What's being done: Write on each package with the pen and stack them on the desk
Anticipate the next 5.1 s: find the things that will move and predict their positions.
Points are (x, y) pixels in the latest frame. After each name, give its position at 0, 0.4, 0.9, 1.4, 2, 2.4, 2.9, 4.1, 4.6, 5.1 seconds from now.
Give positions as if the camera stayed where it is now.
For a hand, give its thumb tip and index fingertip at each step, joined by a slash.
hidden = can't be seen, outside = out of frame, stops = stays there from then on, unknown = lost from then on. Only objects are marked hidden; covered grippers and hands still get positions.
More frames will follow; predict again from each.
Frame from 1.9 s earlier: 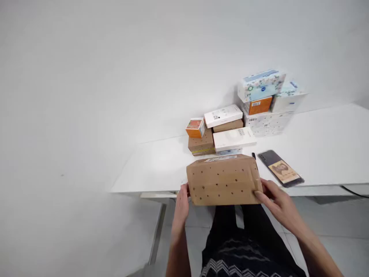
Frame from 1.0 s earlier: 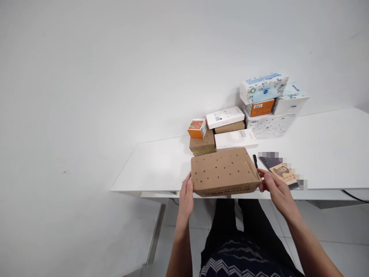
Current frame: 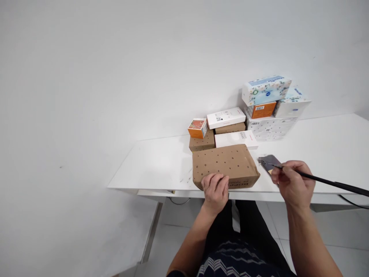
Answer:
black pen: (320, 180) (257, 163) (248, 162) (253, 161) (266, 173) (260, 173) (251, 174) stops
smartphone with picture on its case: (271, 164) (271, 164) (271, 164) (271, 164) (271, 164) (280, 171) (279, 174) (240, 207) (237, 202) (238, 202)
right hand: (281, 166)/(285, 168) (236, 163)/(238, 171) (231, 165)/(233, 172) (235, 164)/(236, 170) (258, 176)/(263, 183) (263, 170)/(269, 167) (268, 173)/(276, 166) (241, 186)/(224, 187) (239, 185)/(231, 189) (239, 182)/(221, 184)

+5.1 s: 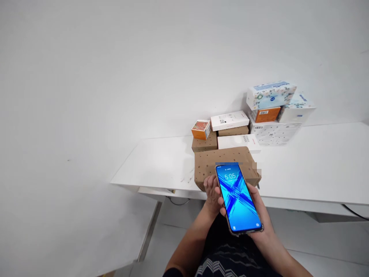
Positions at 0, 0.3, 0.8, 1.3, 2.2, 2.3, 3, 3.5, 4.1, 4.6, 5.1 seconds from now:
large dotted brown cardboard box: hidden (225, 163) (223, 169) (178, 166) (161, 156) (171, 153) (182, 140) stops
smartphone with picture on its case: (239, 198) (246, 198) (302, 187) (290, 180) (289, 180) (289, 180) (289, 179) (288, 179) stops
flat white box: (239, 142) (239, 142) (239, 142) (239, 142) (239, 142) (239, 142) (239, 142) (239, 142) (239, 142) (234, 167) (225, 175)
right hand: (241, 184)/(222, 184) (251, 184)/(230, 182) (297, 181)/(303, 174) (278, 176)/(286, 172) (276, 176)/(285, 172) (276, 176)/(286, 172) (277, 176)/(285, 172) (276, 174)/(282, 169) (262, 148)/(265, 147) (254, 177)/(256, 172) (253, 174)/(257, 170)

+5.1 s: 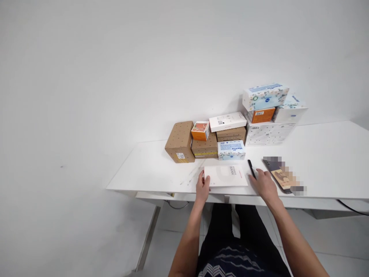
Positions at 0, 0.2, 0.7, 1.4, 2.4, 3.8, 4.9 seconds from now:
black pen: (253, 172) (253, 172) (256, 172) (262, 174) stops
flat white box: (225, 175) (227, 175) (227, 176) (227, 175) (209, 171) (219, 173) (215, 176)
left hand: (208, 176)/(204, 170) (208, 175)/(206, 170) (208, 175)/(206, 170) (209, 176)/(206, 171) (212, 186)/(205, 178) (205, 182)/(198, 175) (203, 186)/(198, 174)
right hand: (252, 174)/(256, 170) (251, 175)/(251, 172) (254, 174)/(256, 176) (260, 172)/(260, 175) (262, 172)/(261, 174) stops

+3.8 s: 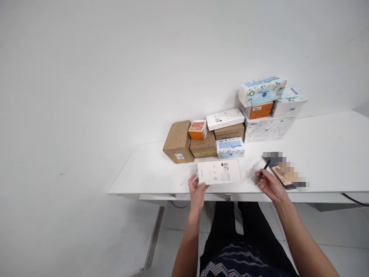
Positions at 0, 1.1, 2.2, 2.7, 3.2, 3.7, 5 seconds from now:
black pen: (263, 171) (264, 172) (265, 172) (264, 172) (249, 160) (230, 162) (260, 175)
flat white box: (219, 172) (214, 176) (221, 168) (228, 177) (226, 172) (224, 173) (228, 170)
left hand: (204, 182)/(197, 175) (201, 187)/(197, 175) (212, 185)/(205, 173) (216, 187)/(216, 173) (216, 182)/(213, 169) stops
right hand: (261, 170)/(262, 173) (263, 171)/(262, 173) (263, 171)/(261, 173) (264, 170)/(263, 173) (241, 159)/(244, 163) (223, 162)/(223, 169) (259, 174)/(255, 166)

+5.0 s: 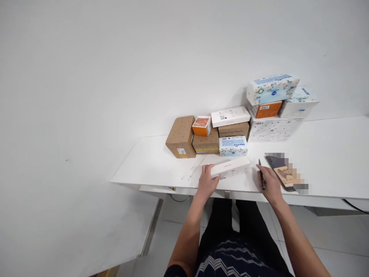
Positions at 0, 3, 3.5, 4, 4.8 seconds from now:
black pen: (262, 175) (249, 173) stops
smartphone with picture on its case: (286, 172) (228, 190) (292, 173) (289, 178) (291, 178)
flat white box: (230, 168) (240, 163) (230, 169) (209, 164) (175, 132)
left hand: (218, 177)/(215, 166) (217, 177)/(215, 167) (218, 178)/(215, 166) (196, 177)/(191, 166) (164, 142)/(160, 146)
right hand: (261, 174)/(257, 166) (235, 180)/(220, 180) (282, 174)/(292, 166) (275, 174)/(278, 169) (258, 173)/(257, 174)

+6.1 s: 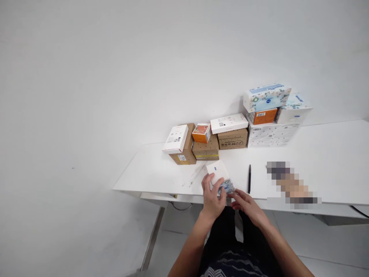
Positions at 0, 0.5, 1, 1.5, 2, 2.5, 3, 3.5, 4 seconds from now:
left hand: (221, 188)/(223, 179) (222, 191)/(217, 180) (221, 192)/(213, 179) (223, 196)/(215, 180) (222, 197)/(203, 176) (221, 190)/(209, 178) (226, 192)/(211, 176) (225, 198)/(207, 177) (223, 197)/(203, 176)
right hand: (233, 193)/(229, 191) (242, 192)/(242, 179) (226, 192)/(227, 180) (223, 181)/(231, 174) (238, 177)/(235, 177) (234, 190)/(230, 196) (224, 195)/(227, 181) (229, 179)/(235, 170) (238, 177)/(232, 179)

